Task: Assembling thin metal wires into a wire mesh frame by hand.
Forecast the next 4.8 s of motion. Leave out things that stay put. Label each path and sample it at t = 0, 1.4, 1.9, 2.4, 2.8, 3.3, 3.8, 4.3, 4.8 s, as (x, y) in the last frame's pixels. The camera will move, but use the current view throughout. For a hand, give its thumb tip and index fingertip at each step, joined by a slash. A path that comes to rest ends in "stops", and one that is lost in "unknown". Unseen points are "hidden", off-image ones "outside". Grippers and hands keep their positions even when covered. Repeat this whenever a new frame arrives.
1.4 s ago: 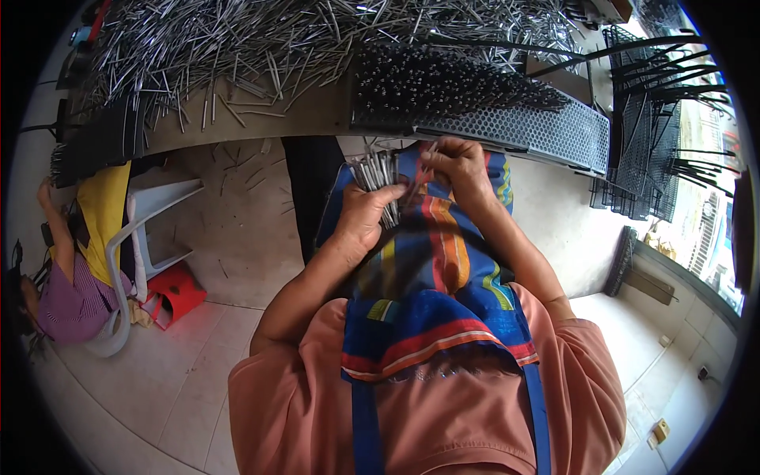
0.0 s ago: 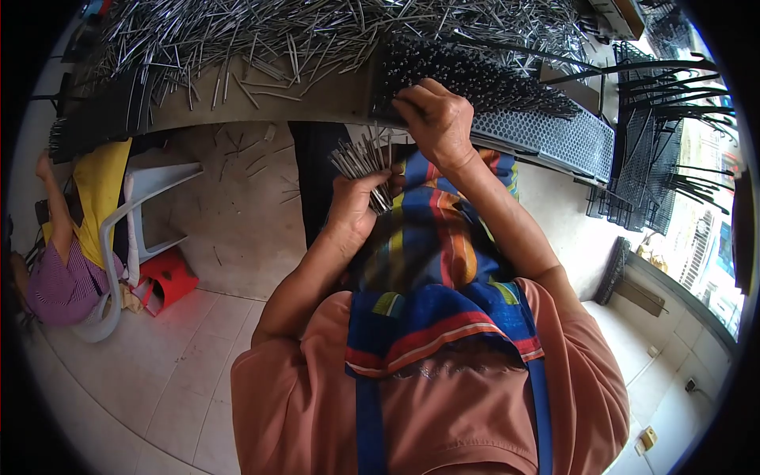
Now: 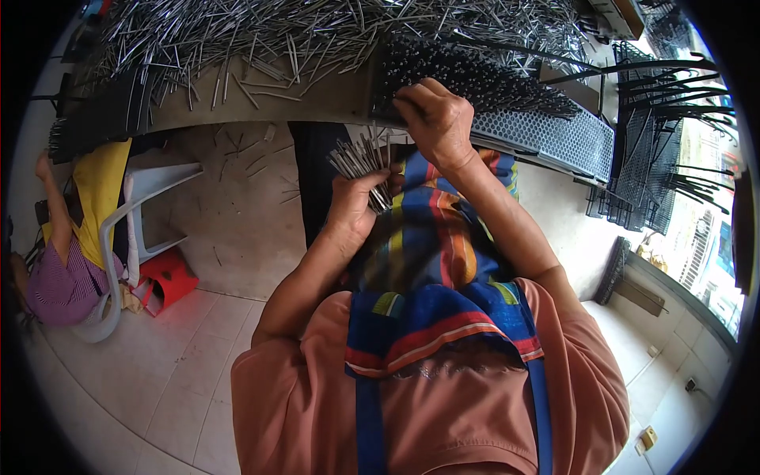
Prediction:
bundle of thin metal rods: (367, 170) (377, 172) (382, 166) (388, 174) (390, 177) (390, 170) (395, 169) stops
left hand: (387, 172)/(388, 159) (402, 178)/(403, 171) (402, 171)/(406, 160) (406, 183)/(408, 173) (410, 189)/(412, 179) (412, 178)/(416, 170) (416, 168)/(417, 161) (418, 177)/(421, 166) (421, 170)/(424, 166)
right hand: (400, 102)/(404, 95) (418, 107)/(418, 97) (420, 102)/(423, 95) (450, 119)/(450, 120) (441, 103)/(443, 101) (429, 112)/(433, 106) (447, 131)/(450, 130) (457, 105)/(460, 102) (438, 109)/(443, 100)

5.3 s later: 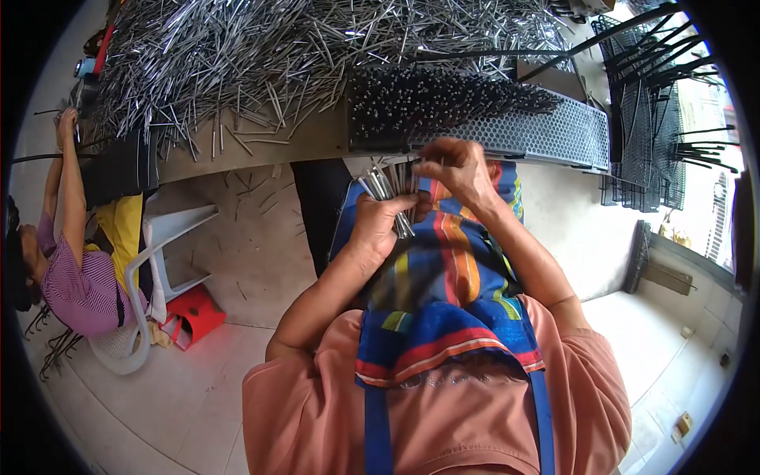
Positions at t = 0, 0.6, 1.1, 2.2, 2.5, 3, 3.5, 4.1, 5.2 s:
bundle of thin metal rods: (391, 191) (397, 202) (394, 197) (403, 190) (406, 189) (407, 191) (410, 187) (414, 181) (421, 180)
single thin metal rod: hidden hidden hidden (435, 191) (456, 127) hidden hidden hidden hidden
left hand: (415, 194)/(416, 183) (417, 207)/(419, 197) (415, 200)/(419, 193) (425, 187)/(427, 177) (425, 191)/(429, 183) (427, 190)/(431, 184) (429, 186)/(429, 177) (435, 186)/(440, 176) (440, 192)/(440, 181)
right hand: (421, 166)/(427, 162) (444, 127)/(446, 120) (432, 131)/(431, 123) (443, 161)/(444, 160) (462, 128)/(464, 123) (446, 130)/(448, 121) (442, 127)/(442, 118) (467, 159)/(467, 163) (461, 168)/(459, 174)

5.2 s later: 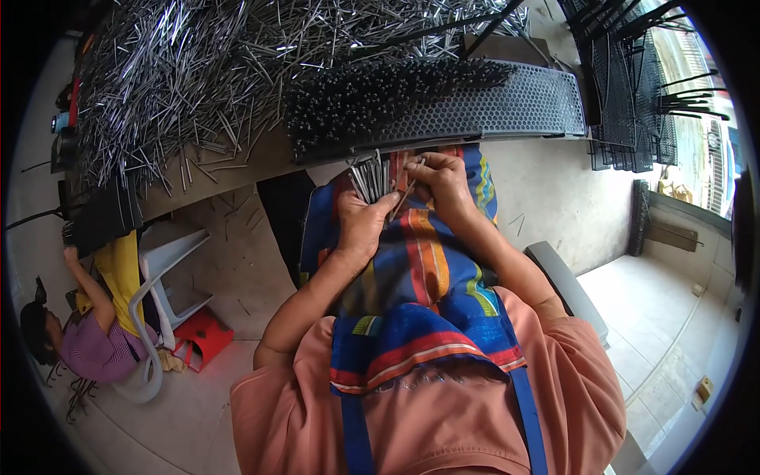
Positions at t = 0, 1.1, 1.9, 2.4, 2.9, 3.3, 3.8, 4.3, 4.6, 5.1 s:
bundle of thin metal rods: (373, 182) (405, 172) stops
left hand: (394, 191)/(393, 180) (427, 180)/(428, 169) (427, 178)/(426, 164) (428, 179)/(428, 162) (421, 183)/(423, 170) (421, 183)/(423, 168) unknown
right hand: (412, 162)/(411, 169) (451, 101)/(453, 96) (435, 103)/(437, 94) (434, 129)/(433, 119) (423, 104)/(421, 89) (428, 100)/(425, 89) stops

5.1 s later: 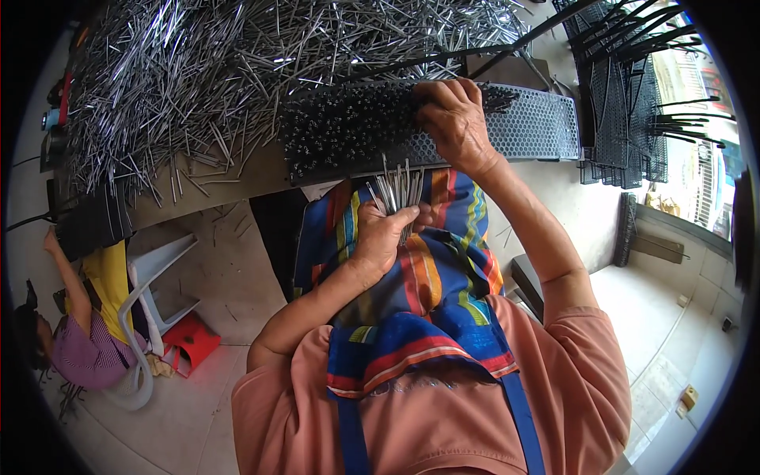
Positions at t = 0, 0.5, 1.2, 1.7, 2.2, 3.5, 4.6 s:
right hand: (429, 125)/(425, 118) (428, 126)/(432, 116) (434, 136)/(436, 130) (426, 126)/(423, 113) (433, 132)/(437, 122) (468, 150)/(470, 150) (450, 129)/(453, 124)

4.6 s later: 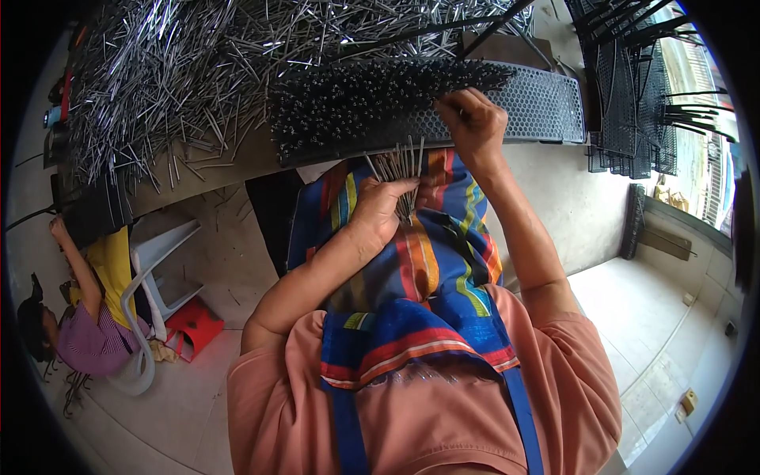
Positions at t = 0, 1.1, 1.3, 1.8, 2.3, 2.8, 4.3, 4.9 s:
left hand: (419, 180)/(425, 168) (416, 182)/(421, 169) (419, 182)/(421, 169) (416, 175)/(420, 163) (416, 179)/(418, 164) (401, 176)/(407, 163) (406, 187)/(410, 179) (405, 185)/(409, 175)
right hand: (443, 106)/(447, 101) (425, 114)/(428, 107) (422, 109)/(423, 101) (432, 123)/(428, 109) (426, 113)/(420, 100) (448, 119)/(450, 123) (436, 108)/(439, 104) (438, 111)/(442, 102)

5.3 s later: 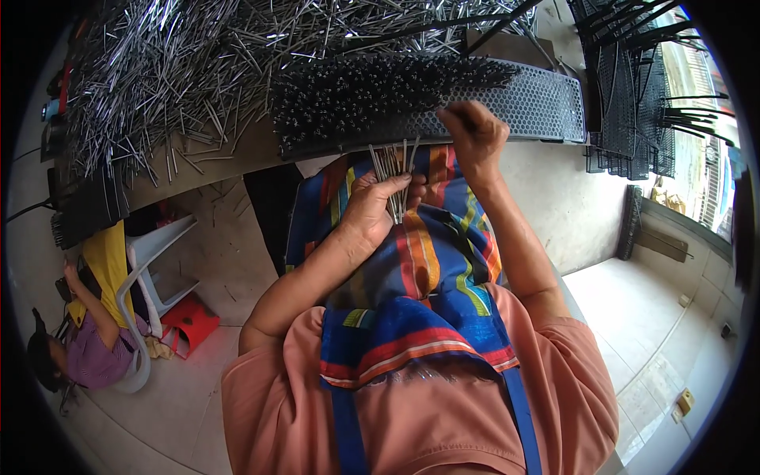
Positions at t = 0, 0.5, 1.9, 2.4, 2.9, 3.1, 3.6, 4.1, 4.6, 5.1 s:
bundle of thin metal rods: (393, 172) (385, 176) (390, 176) (392, 175) (377, 179) stops
single thin metal rod: hidden hidden hidden hidden hidden hidden hidden (389, 163) (404, 163) (415, 115)
left hand: (405, 177)/(409, 166) (397, 177)/(402, 166) (400, 180)/(408, 170) (402, 178)/(408, 165) (387, 175)/(393, 168) (387, 186)/(394, 179) (385, 182)/(389, 176) (384, 176)/(387, 168) (392, 180)/(401, 173) (387, 179)/(397, 173)
right hand: (445, 113)/(449, 108) (441, 111)/(443, 110) (437, 113)/(442, 106) (432, 118)/(437, 109) (413, 138)/(414, 138) (412, 112)/(415, 108) (401, 121)/(402, 113) (397, 122)/(389, 102) (410, 148)/(410, 149) (421, 118)/(422, 111)

